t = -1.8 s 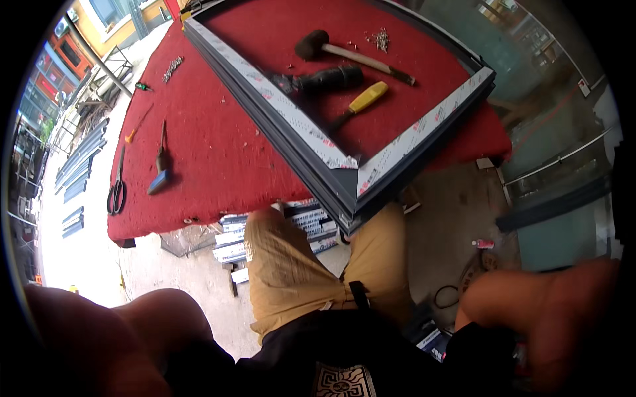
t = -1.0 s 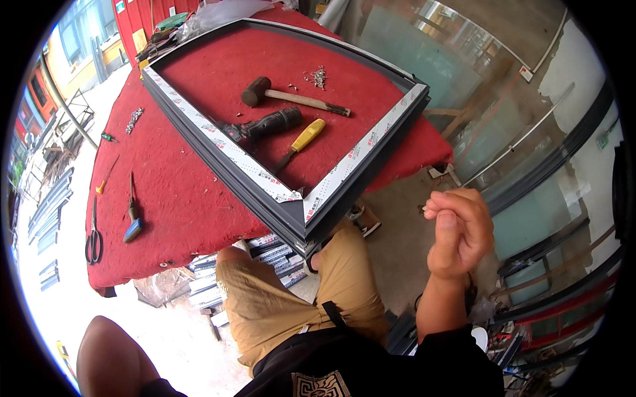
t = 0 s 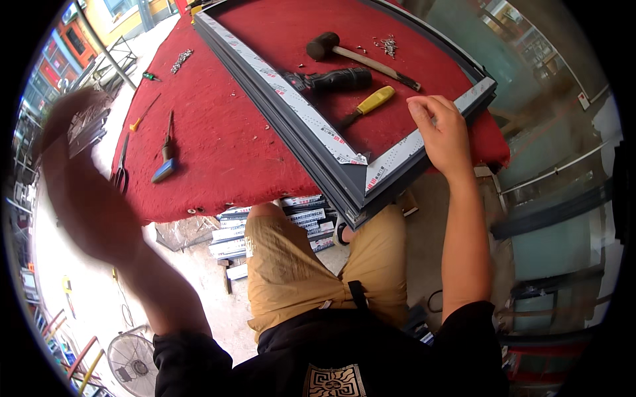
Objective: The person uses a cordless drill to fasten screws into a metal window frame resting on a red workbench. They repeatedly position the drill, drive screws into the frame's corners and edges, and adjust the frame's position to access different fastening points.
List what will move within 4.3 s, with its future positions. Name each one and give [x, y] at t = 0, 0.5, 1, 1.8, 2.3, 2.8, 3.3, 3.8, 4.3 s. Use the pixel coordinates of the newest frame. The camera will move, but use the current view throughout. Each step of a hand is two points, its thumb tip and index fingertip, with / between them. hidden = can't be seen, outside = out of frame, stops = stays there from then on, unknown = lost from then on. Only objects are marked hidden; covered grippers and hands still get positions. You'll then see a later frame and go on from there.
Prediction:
grey and red cordless drill: [326, 81] [326, 81] [326, 81] [326, 81] [274, 91] [290, 40] [342, 17] [361, 18] [356, 16]
left hand: [116, 119]/[129, 84] [207, 143]/[206, 136] [210, 148]/[211, 141] [145, 154]/[145, 154] [138, 160]/[140, 159] [130, 166]/[132, 160] [134, 129]/[133, 122] [286, 65]/[265, 69] [270, 46]/[255, 51]
right hand: [374, 105]/[376, 100] [373, 105]/[374, 113] [386, 102]/[386, 110] [365, 102]/[369, 102] [300, 101]/[278, 78] [303, 63]/[303, 37] [326, 32]/[330, 35] [336, 33]/[338, 38] [334, 33]/[338, 39]

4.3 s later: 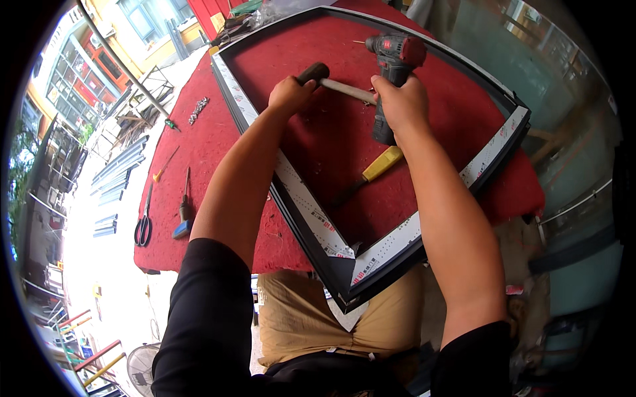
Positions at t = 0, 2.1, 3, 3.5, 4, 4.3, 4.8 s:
grey and red cordless drill: [396, 62] hidden hidden hidden hidden [519, 305] [418, 336]
small silver screw: hidden hidden hidden hidden hidden [229, 312] [306, 321]
left hand: [316, 86]/[302, 89] [198, 317]/[201, 312] [226, 324]/[230, 321] [248, 319]/[252, 317] [232, 308]/[246, 305] [244, 305]/[257, 296] [293, 315]/[303, 300]

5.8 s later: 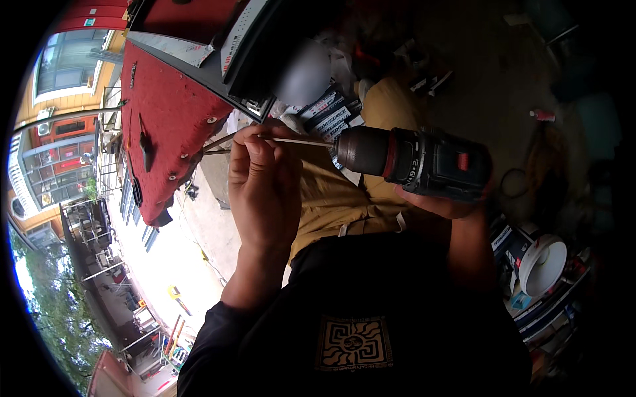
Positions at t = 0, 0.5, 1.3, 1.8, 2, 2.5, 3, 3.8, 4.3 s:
grey and red cordless drill: [417, 163] [404, 167] [368, 145] [369, 118] [372, 114] [367, 116] [357, 130] [364, 127] [466, 127]
dark grey metal window frame: [217, 45] [217, 45] [217, 45] [217, 45] [217, 45] [224, 50] [220, 55] [223, 60] [246, 42]
small silver screw: [262, 137] [282, 99] [269, 76] [267, 73] hidden hidden hidden hidden hidden
left hand: [246, 142]/[261, 126] [283, 104]/[295, 88] [292, 101]/[267, 87] [291, 118]/[267, 92] [174, 114]/[186, 93] [197, 40]/[199, 12] [189, 41]/[190, 18] [200, 27]/[200, 21] [161, 77]/[164, 60]
right hand: [395, 187]/[393, 168] [393, 188]/[407, 145] [367, 174]/[377, 137] [367, 158]/[371, 127] [371, 150]/[377, 119] [370, 152]/[377, 118] [362, 165]/[367, 129] [370, 150]/[373, 115] [426, 132]/[426, 113]

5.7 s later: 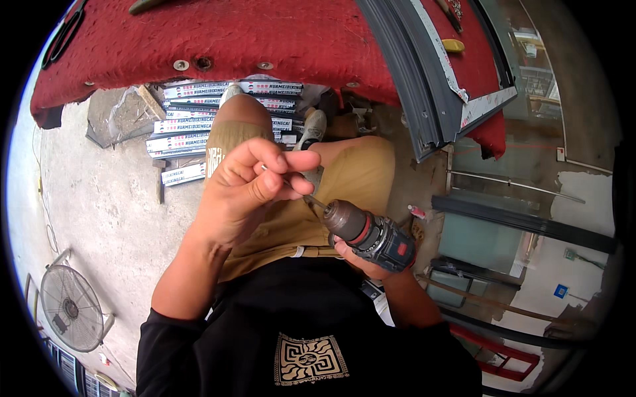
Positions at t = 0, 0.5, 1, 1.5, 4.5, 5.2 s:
grey and red cordless drill: [372, 238] [337, 256] [327, 241] [236, 174] [271, 184] [318, 153]
dark grey metal window frame: [447, 69] [447, 69] [447, 69] [447, 69] [450, 56] [435, 57]
small silver screw: [264, 168] [318, 144] [410, 82] [416, 67] [398, 127] [419, 119]
left hand: [270, 170]/[278, 158] [320, 178]/[339, 149] [283, 289]/[311, 193] [236, 236]/[245, 171] [292, 224]/[293, 190] [333, 190]/[334, 168]
right hand: [336, 251]/[339, 226] [318, 247]/[326, 216] [274, 245]/[293, 200] [265, 240]/[284, 156] [457, 81]/[447, 59] [460, 78]/[446, 73]

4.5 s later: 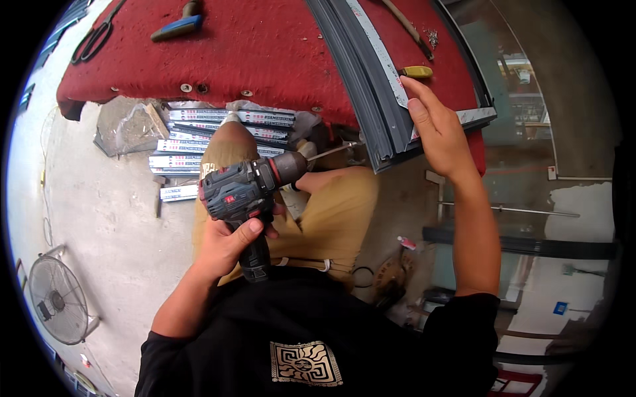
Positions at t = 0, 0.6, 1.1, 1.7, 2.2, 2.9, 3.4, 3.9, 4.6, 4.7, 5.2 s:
grey and red cordless drill: [246, 189] [288, 166] [291, 157] [293, 148] [291, 157] [289, 161] [284, 157] [295, 165] [302, 178] [306, 181] [312, 193]
dark grey metal window frame: [402, 79] [397, 84] stops
small silver screw: [356, 144] [372, 134] [369, 131] [363, 128] [368, 129] [371, 129] [375, 131] [370, 130] [372, 132] stops
left hand: [261, 222]/[266, 197] [298, 196]/[301, 179] [300, 187]/[306, 170] [301, 179]/[307, 159] [307, 187]/[308, 178] [308, 185]/[315, 187] [308, 183]/[313, 182] [314, 189]/[313, 180] [318, 212]/[319, 186] [320, 214]/[320, 190] [323, 221]/[323, 199]
right hand: [411, 101]/[406, 84] [418, 100]/[408, 97] [421, 101]/[410, 101] stops

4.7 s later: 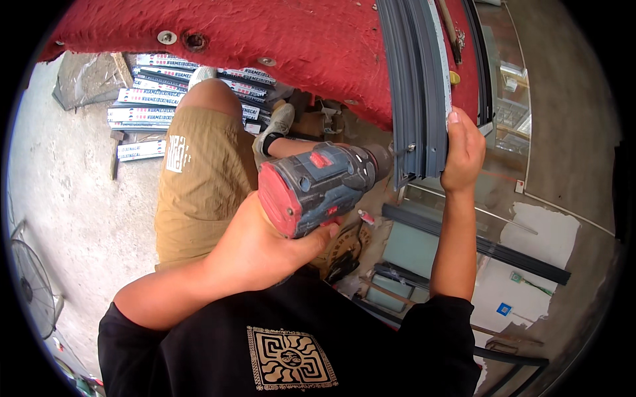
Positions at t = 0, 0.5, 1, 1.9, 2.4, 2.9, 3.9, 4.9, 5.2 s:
grey and red cordless drill: [318, 189] [322, 202] [316, 192] [320, 190] [329, 187] [332, 185] [328, 198] [327, 194] [316, 182]
left hand: [333, 233]/[334, 202] [333, 239]/[336, 213] [339, 230]/[337, 200] [341, 233]/[338, 201] [324, 227]/[329, 188] [319, 225]/[325, 190] [334, 235]/[336, 202] [330, 230]/[338, 202] [335, 227]/[339, 194]

